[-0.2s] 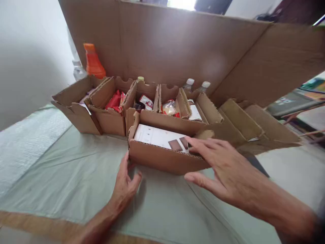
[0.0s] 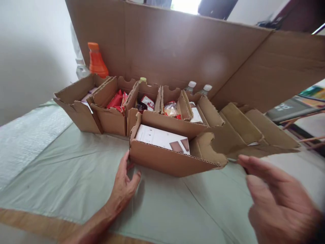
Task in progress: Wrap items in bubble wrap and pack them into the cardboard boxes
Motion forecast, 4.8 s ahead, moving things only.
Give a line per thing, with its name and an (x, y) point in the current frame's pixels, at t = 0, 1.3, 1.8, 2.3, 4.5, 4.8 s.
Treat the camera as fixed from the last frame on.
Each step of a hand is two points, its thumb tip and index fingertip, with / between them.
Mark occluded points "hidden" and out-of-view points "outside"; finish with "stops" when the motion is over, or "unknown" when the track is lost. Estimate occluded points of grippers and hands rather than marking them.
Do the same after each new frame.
bubble wrap sheet: (28, 146) (28, 146) (20, 135) (12, 226) (100, 187) (97, 187)
left hand: (138, 169)/(131, 150) (67, 160)/(72, 147) (7, 153)/(7, 151) outside (87, 199)/(103, 189) (32, 243)/(52, 219)

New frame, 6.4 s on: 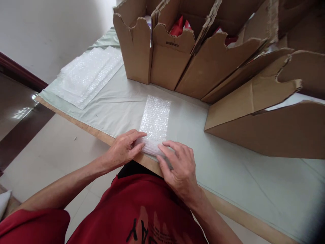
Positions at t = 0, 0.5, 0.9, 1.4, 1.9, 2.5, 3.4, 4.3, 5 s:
cardboard box with white carton: (272, 112) (272, 112) (272, 112) (272, 112) (272, 112) (272, 112) (272, 112) (230, 129) outside
bubble wrap sheet: (155, 127) (158, 131) (158, 132) (161, 130) (183, 158) hidden hidden hidden hidden
left hand: (142, 142)/(147, 136) (143, 143)/(147, 137) (147, 144)/(151, 132) (149, 130)/(145, 116) (176, 161)/(175, 127) (295, 131)/outside (288, 126)/outside (194, 150)/(185, 118) (292, 185)/(305, 155)
right hand: (161, 152)/(155, 145) (162, 147)/(155, 140) (162, 149)/(157, 141) (167, 142)/(165, 133) (189, 170)/(193, 140) unknown

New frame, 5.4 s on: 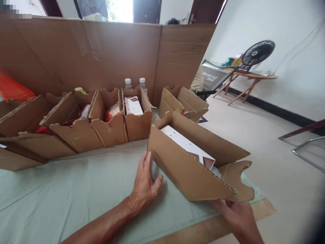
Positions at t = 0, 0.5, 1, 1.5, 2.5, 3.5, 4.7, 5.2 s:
cardboard box with white carton: (193, 159) (185, 145) (158, 112) stops
cardboard box with white carton: (137, 113) (137, 113) (137, 113) (137, 113) (192, 193) (119, 141) (127, 131) (127, 131)
left hand: (159, 175)/(150, 150) (165, 196)/(166, 160) (162, 192)/(165, 164) (163, 194)/(169, 175) (139, 202)/(135, 169) (84, 169)/(81, 160) outside outside
right hand: (207, 190)/(212, 180) (186, 175)/(197, 168) (171, 142)/(172, 142) (160, 144)/(159, 135) (230, 225)/(234, 199) (128, 156)/(131, 155) unknown

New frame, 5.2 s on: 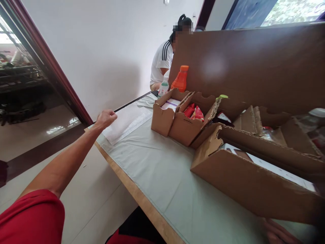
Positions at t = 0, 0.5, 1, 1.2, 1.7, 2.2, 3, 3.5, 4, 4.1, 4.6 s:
bubble wrap sheet: (122, 123) (159, 213) (151, 183) (158, 180) (174, 195) (180, 178) (150, 160) (149, 159) (177, 206) (187, 214) outside
bubble wrap sheet: hidden (124, 123) (124, 123) (128, 122) (132, 126) (147, 157) (118, 124) (127, 132) stops
left hand: (119, 117)/(117, 118) (143, 201)/(140, 199) (116, 126)/(114, 123) (116, 129)/(114, 129) (119, 128)/(116, 128) (136, 157)/(129, 158) (125, 116)/(124, 114) (128, 163)/(129, 163) (164, 176)/(159, 166) (172, 180)/(165, 168) (200, 195)/(188, 175)

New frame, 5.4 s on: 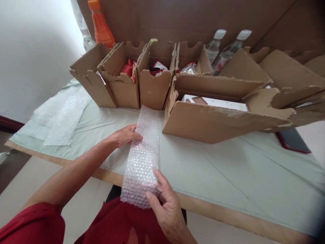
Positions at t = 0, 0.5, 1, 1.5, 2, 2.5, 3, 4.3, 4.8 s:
bubble wrap sheet: (142, 157) (144, 143) (146, 140) (144, 140) (145, 144) (146, 140) (148, 159) (252, 73) (182, 109)
left hand: (146, 138)/(148, 131) (123, 179)/(131, 156) (133, 155)/(134, 136) (129, 160)/(135, 155) (132, 162)/(136, 156) (129, 151)/(128, 142) (137, 161)/(139, 154) (178, 119)/(189, 107) (175, 120)/(190, 108)
right hand: (148, 189)/(149, 169) (156, 172)/(144, 166) (145, 173)/(140, 164) (146, 161)/(143, 156) (147, 162)/(142, 158) (151, 153)/(147, 149) (162, 155)/(166, 141) (271, 67)/(266, 57) (191, 103)/(182, 114)

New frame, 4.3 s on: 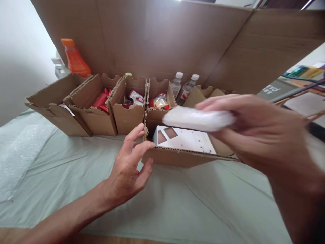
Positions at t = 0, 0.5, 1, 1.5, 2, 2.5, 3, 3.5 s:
cardboard box with white carton: (183, 142) (183, 142) (183, 142) (124, 159) (178, 165) (181, 150) (188, 130) (184, 115)
bubble wrap sheet: (198, 119) (155, 138) (155, 135) (155, 135) (155, 135) hidden hidden hidden
left hand: (148, 155)/(156, 146) (145, 155)/(156, 146) (145, 160)/(142, 138) (104, 191)/(95, 170) (147, 224)/(138, 185) (186, 238)/(182, 195) (202, 199)/(203, 169) (178, 162)/(180, 148)
right hand: (208, 120)/(203, 112) (161, 134)/(154, 144) (243, 163)/(244, 152) (172, 193)/(172, 174) (207, 188)/(210, 172) (209, 157)/(201, 139) (209, 153)/(200, 147) (196, 154)/(193, 146)

